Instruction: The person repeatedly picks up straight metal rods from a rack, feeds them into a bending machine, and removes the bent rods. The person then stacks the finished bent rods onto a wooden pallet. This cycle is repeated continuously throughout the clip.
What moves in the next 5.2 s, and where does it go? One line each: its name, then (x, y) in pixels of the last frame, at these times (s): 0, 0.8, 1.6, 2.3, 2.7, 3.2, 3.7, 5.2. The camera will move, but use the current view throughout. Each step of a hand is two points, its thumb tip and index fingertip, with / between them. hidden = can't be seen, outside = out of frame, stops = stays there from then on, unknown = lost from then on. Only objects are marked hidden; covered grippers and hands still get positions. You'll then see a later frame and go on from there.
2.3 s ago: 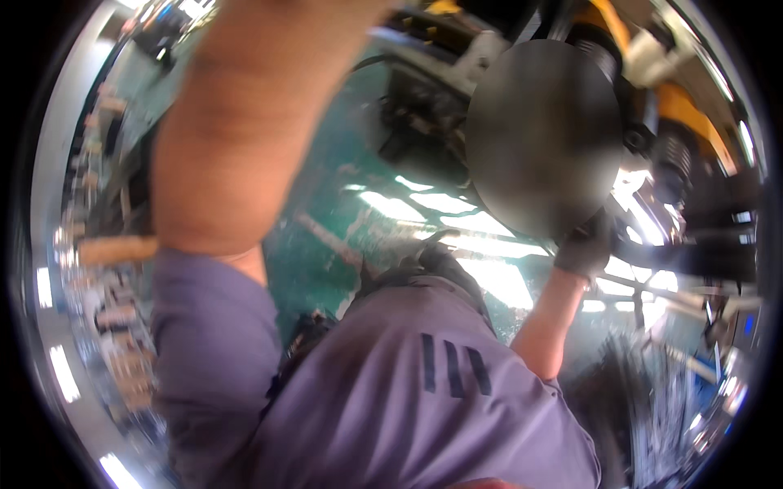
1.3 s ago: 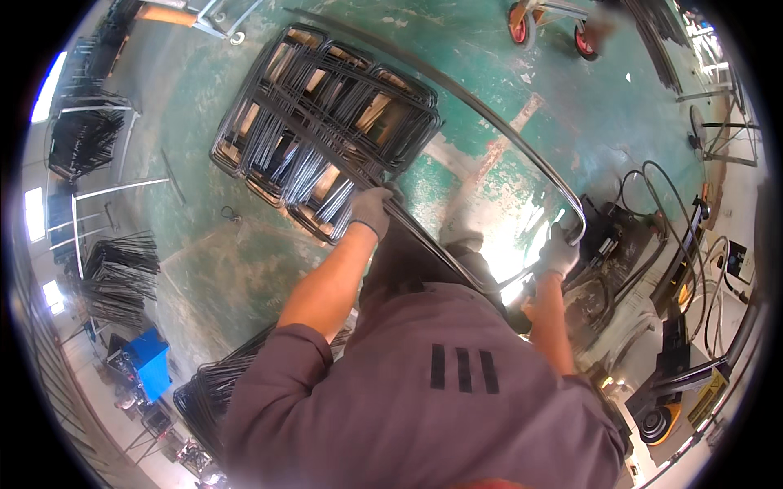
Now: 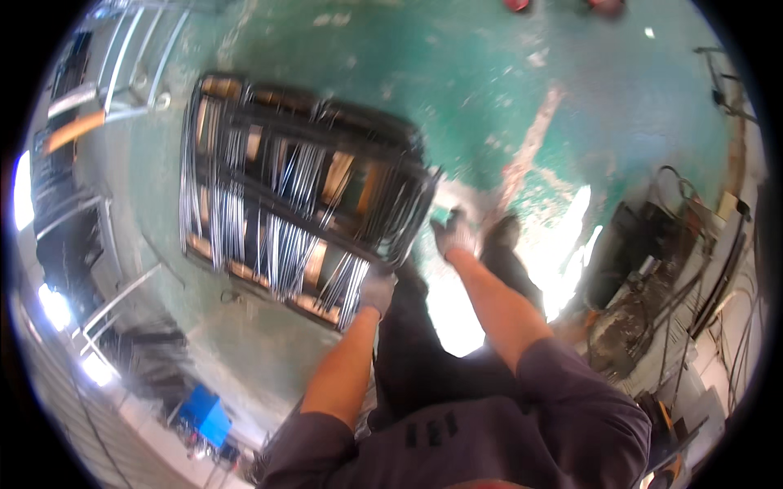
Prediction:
bundle of U-shaped bent metal rods: (414, 220) (460, 179) hidden hidden hidden hidden hidden hidden
left hand: (390, 284)/(386, 281) (549, 144)/(542, 123) outside unknown

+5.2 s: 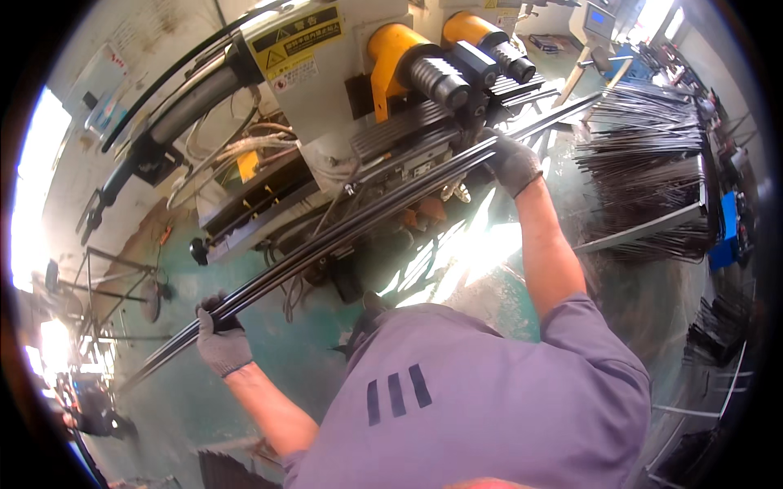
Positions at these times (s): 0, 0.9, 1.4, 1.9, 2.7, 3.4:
bundle of long dark metal rods: (385, 208) (404, 153) (415, 153) (408, 152) (388, 142) (351, 162)
left hand: (199, 311)/(202, 301) (240, 211)/(249, 208) (220, 232)/(229, 224) (240, 218)/(248, 210) (233, 222)/(242, 212) (202, 257)/(212, 238)
right hand: (494, 146)/(487, 140) (460, 137)/(458, 130) (447, 154)/(451, 138) (465, 125)/(464, 126) (471, 168)/(466, 176) (487, 203)/(481, 210)

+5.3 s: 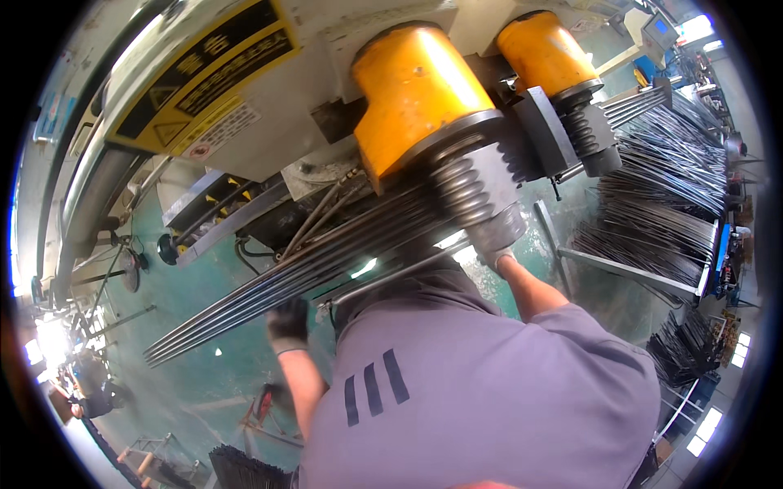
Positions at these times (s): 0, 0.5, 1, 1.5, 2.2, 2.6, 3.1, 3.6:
bundle of long dark metal rods: (422, 210) (422, 210) (422, 210) (492, 172) (592, 228) (544, 198) (538, 198) (524, 191)
left hand: (298, 311)/(292, 298) (293, 275)/(299, 269) (283, 291)/(289, 290) (207, 309)/(211, 282) unknown
right hand: (475, 249)/(478, 256) (489, 279)/(487, 284) (495, 281)/(494, 285) (530, 203)/(529, 190) (550, 157)/(541, 137) (531, 124)/(525, 108) (523, 124)/(522, 108) (510, 121)/(513, 105)

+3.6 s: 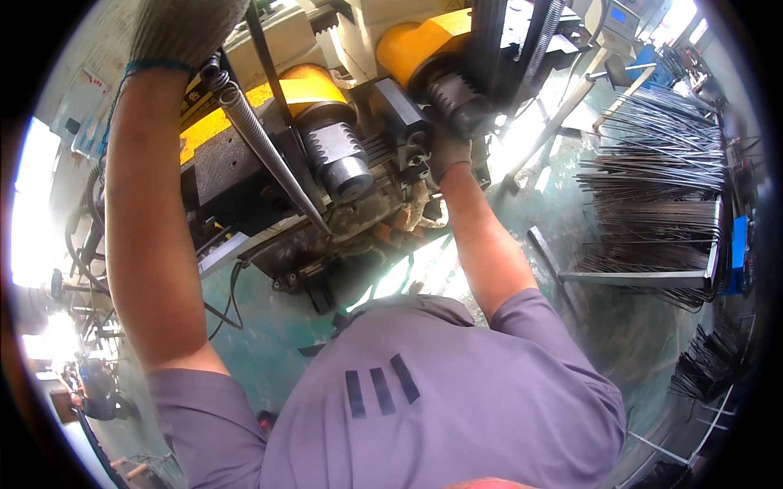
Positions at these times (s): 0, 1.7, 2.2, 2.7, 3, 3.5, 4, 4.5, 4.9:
bundle of long dark metal rods: (382, 156) (386, 153) (376, 166) (417, 325) (450, 377) (471, 407) (524, 397) (521, 385) (511, 392)
left hand: outside (243, 2)/outside unknown
right hand: (422, 125)/(425, 112) (418, 133)/(416, 126) (416, 135)/(416, 125) (471, 186)/(457, 188) (410, 249)/(411, 249) (420, 412)/(416, 411) (503, 410)/(500, 403) (503, 390)/(501, 382) (495, 395)/(483, 390)

